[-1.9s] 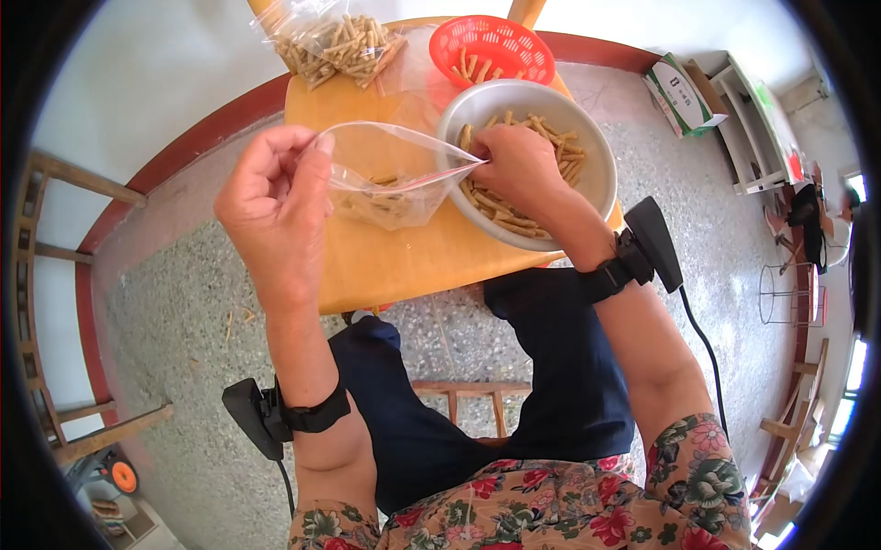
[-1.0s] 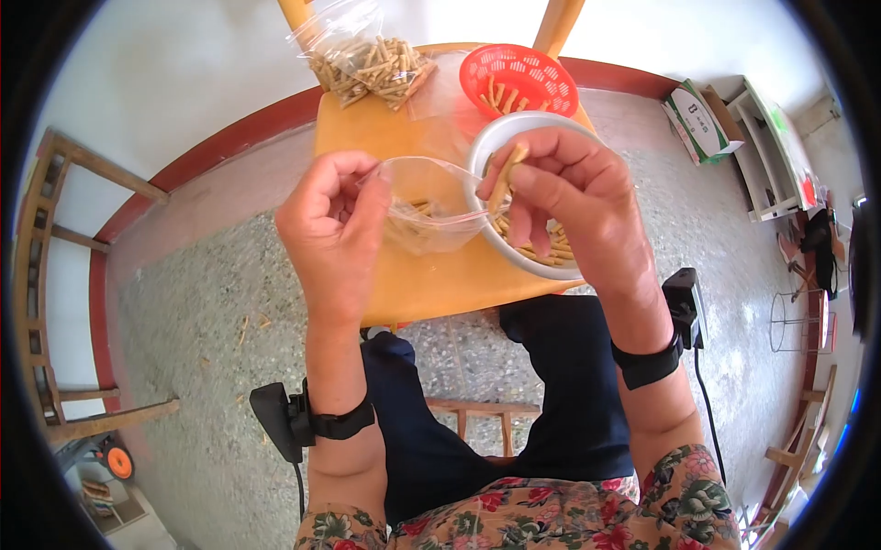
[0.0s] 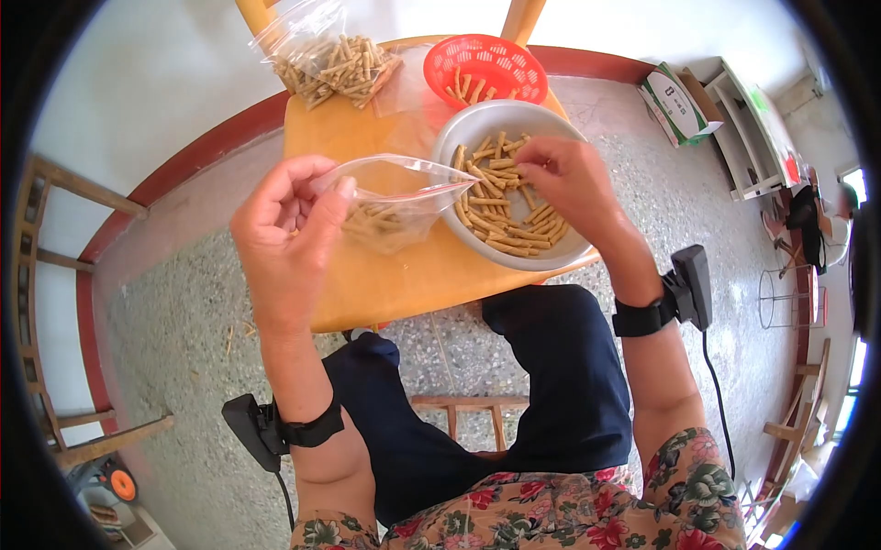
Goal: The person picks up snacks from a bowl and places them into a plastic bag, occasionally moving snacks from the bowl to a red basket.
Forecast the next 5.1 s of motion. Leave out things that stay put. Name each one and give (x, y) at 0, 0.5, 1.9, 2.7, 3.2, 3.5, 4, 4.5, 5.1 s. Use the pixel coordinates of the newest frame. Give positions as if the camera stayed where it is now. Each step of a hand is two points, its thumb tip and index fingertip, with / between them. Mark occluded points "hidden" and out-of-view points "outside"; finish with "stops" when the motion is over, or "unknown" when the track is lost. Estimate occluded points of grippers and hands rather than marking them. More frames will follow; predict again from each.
clear zip bag with a few snack sticks: (392, 202) (384, 202) (381, 203) (380, 201) (385, 201) (393, 202) (387, 201) (366, 207) (379, 200)
tan snack stick: hidden hidden hidden hidden (496, 184) (509, 179) (501, 165) (385, 180) hidden
left hand: (344, 184)/(332, 173) (312, 173)/(311, 169) (332, 178)/(328, 177) (307, 173)/(307, 170) (313, 174)/(311, 172) (327, 175)/(322, 172) (328, 175)/(321, 174) (333, 178)/(326, 178) (311, 174)/(308, 171)
right hand: (526, 165)/(519, 162) (495, 184)/(496, 172) (442, 171)/(441, 155) (498, 200)/(490, 196) (502, 182)/(495, 180) (522, 167)/(496, 160) (524, 151)/(496, 142) (407, 184)/(389, 164) (500, 170)/(495, 168)

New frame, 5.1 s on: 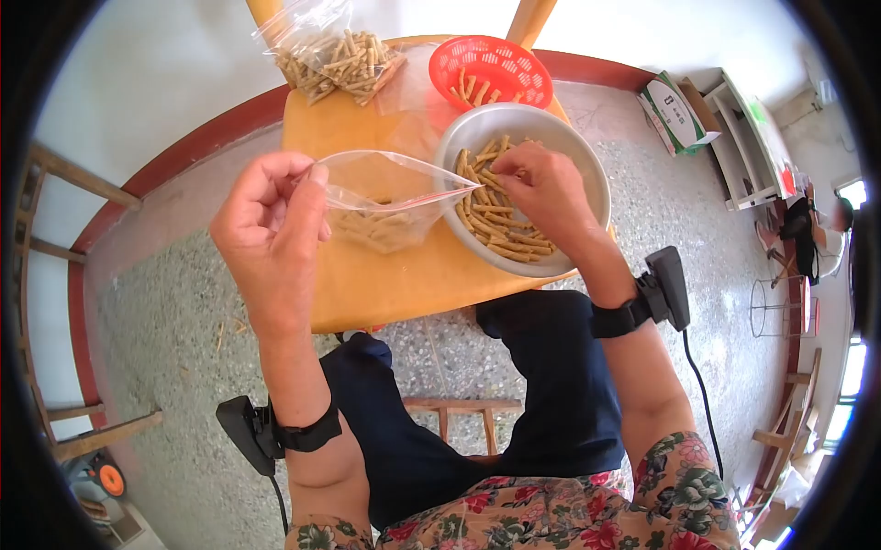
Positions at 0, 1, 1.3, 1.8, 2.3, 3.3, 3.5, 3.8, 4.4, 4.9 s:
tan snack stick: hidden (510, 151) (417, 158) hidden hidden hidden hidden hidden hidden hidden
tan snack stick: hidden hidden hidden hidden hidden hidden hidden (500, 157) (422, 170) hidden
left hand: (316, 170)/(312, 167) (329, 174)/(324, 172) (334, 176)/(327, 174) (328, 175)/(322, 174) (319, 170)/(314, 164) (321, 168)/(325, 172) (325, 178)/(325, 173) (338, 172)/(336, 171) (358, 179)/(353, 177) (319, 174)/(318, 171)
right hand: (504, 174)/(500, 172) (515, 152)/(499, 148) (428, 177)/(426, 157) (459, 153)/(451, 134) (487, 192)/(474, 185) (482, 206)/(484, 196) (502, 168)/(498, 156) (510, 158)/(482, 149) (427, 191)/(417, 175) (528, 152)/(520, 139)

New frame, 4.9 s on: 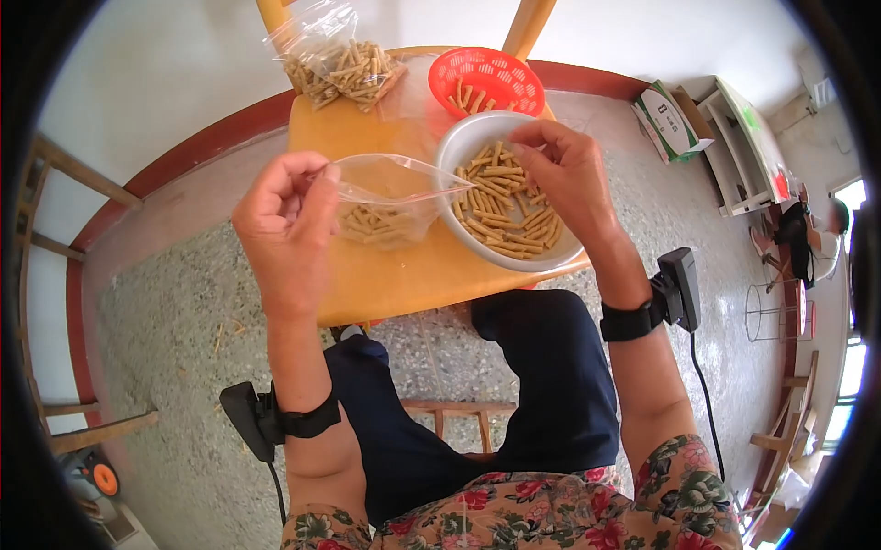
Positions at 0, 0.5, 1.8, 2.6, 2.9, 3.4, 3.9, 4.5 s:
tan snack stick: hidden hidden hidden hidden hidden hidden (506, 182) (455, 163)
left hand: (331, 169)/(329, 167) (328, 170)/(325, 167) (342, 175)/(336, 173) (321, 171)/(319, 168) stops
right hand: (520, 154)/(512, 143) (511, 175)/(504, 170) (479, 182)/(465, 166) (512, 152)/(509, 144) (535, 176)/(530, 171) (512, 191)/(507, 188) (512, 188)/(501, 182) (467, 188)/(459, 173)

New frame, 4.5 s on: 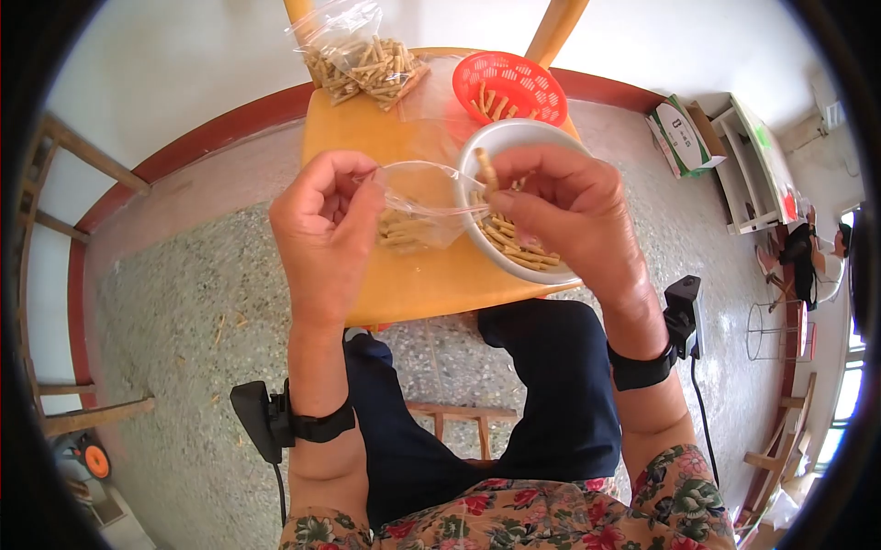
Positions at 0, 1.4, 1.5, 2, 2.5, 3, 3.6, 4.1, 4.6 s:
clear zip bag with a few snack sticks: (418, 208) (425, 212) (428, 214) (445, 230) (438, 225) (420, 228) (424, 221) (420, 227) (412, 224)
tan snack stick: hidden hidden hidden hidden hidden hidden (543, 170) (509, 206) (440, 198)
left hand: (379, 176)/(372, 177) (393, 212)/(393, 183) (394, 207)/(393, 186) (394, 221)/(389, 208) (404, 242)/(381, 177) (367, 218)/(379, 209) (367, 214)/(373, 204) (422, 268)/(439, 240) (394, 259)/(412, 245)
right hand: (498, 200)/(490, 184) (491, 228)/(482, 220) (491, 232)/(482, 224) (612, 197)/(608, 187) (572, 177)/(566, 178) (557, 180)/(553, 177) (553, 186)/(551, 178) (513, 225)/(514, 215) (454, 221)/(456, 211)

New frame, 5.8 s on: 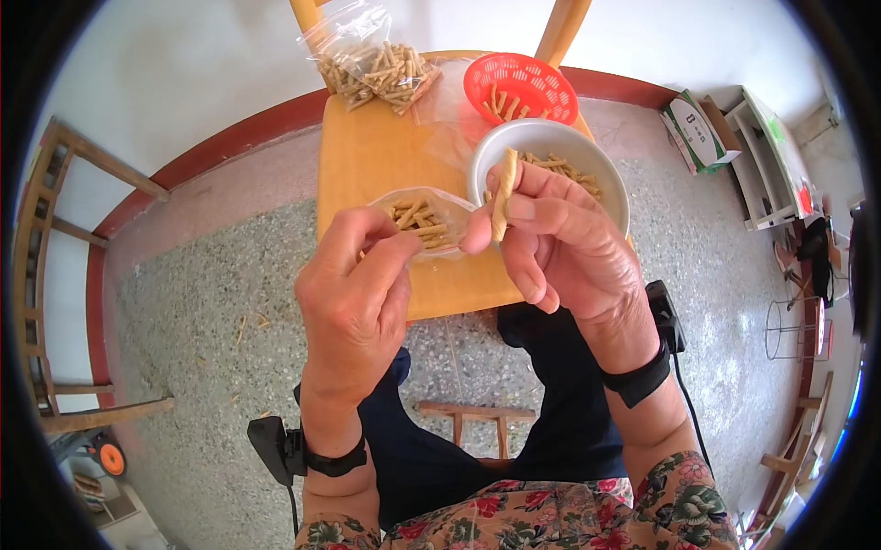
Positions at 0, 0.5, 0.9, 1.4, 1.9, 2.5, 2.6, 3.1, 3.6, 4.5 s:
clear zip bag with a few snack sticks: (424, 223) (417, 221) (429, 219) (441, 217) (441, 219) (437, 223) (437, 222) (438, 222) (421, 218) (435, 220)
tan snack stick: (504, 194) (460, 200) hidden hidden hidden hidden hidden hidden hidden hidden
tan snack stick: hidden hidden hidden hidden hidden (547, 203) (543, 206) (538, 209) (443, 209) hidden
right hand: (526, 195)/(497, 200) (467, 221)/(470, 201) (509, 193)/(504, 172) (565, 175)/(563, 167) (542, 193)/(549, 187) (549, 204)/(538, 200) (547, 205)/(529, 200) (549, 203)/(519, 200) (460, 216)/(444, 204) (551, 178)/(545, 169)

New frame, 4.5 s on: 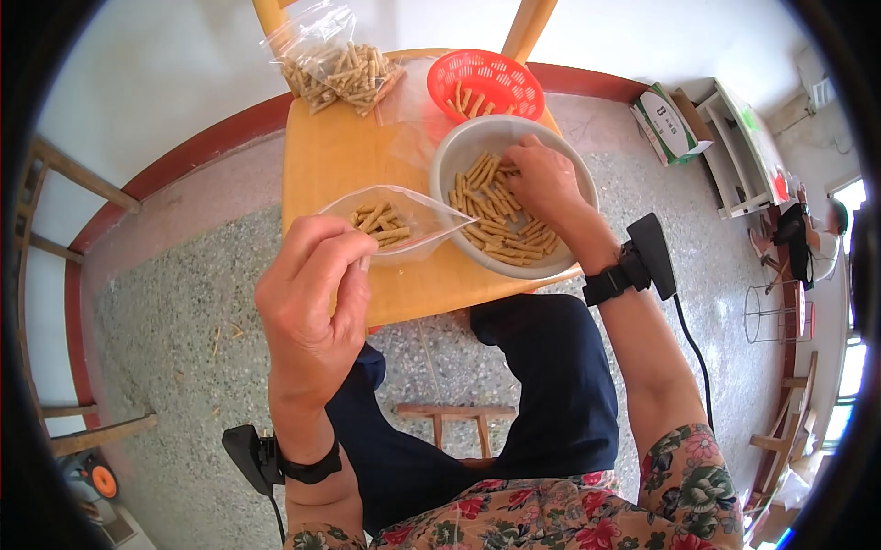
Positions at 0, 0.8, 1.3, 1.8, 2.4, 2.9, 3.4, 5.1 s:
tan snack stick: hidden (498, 203) (474, 202) hidden hidden hidden hidden hidden
right hand: (516, 174)/(510, 166) (499, 206)/(484, 199) (493, 183)/(455, 187) (443, 196)/(439, 174) (522, 172)/(520, 166) (515, 183)/(507, 171) (513, 173)/(508, 159) (515, 163)/(489, 159)

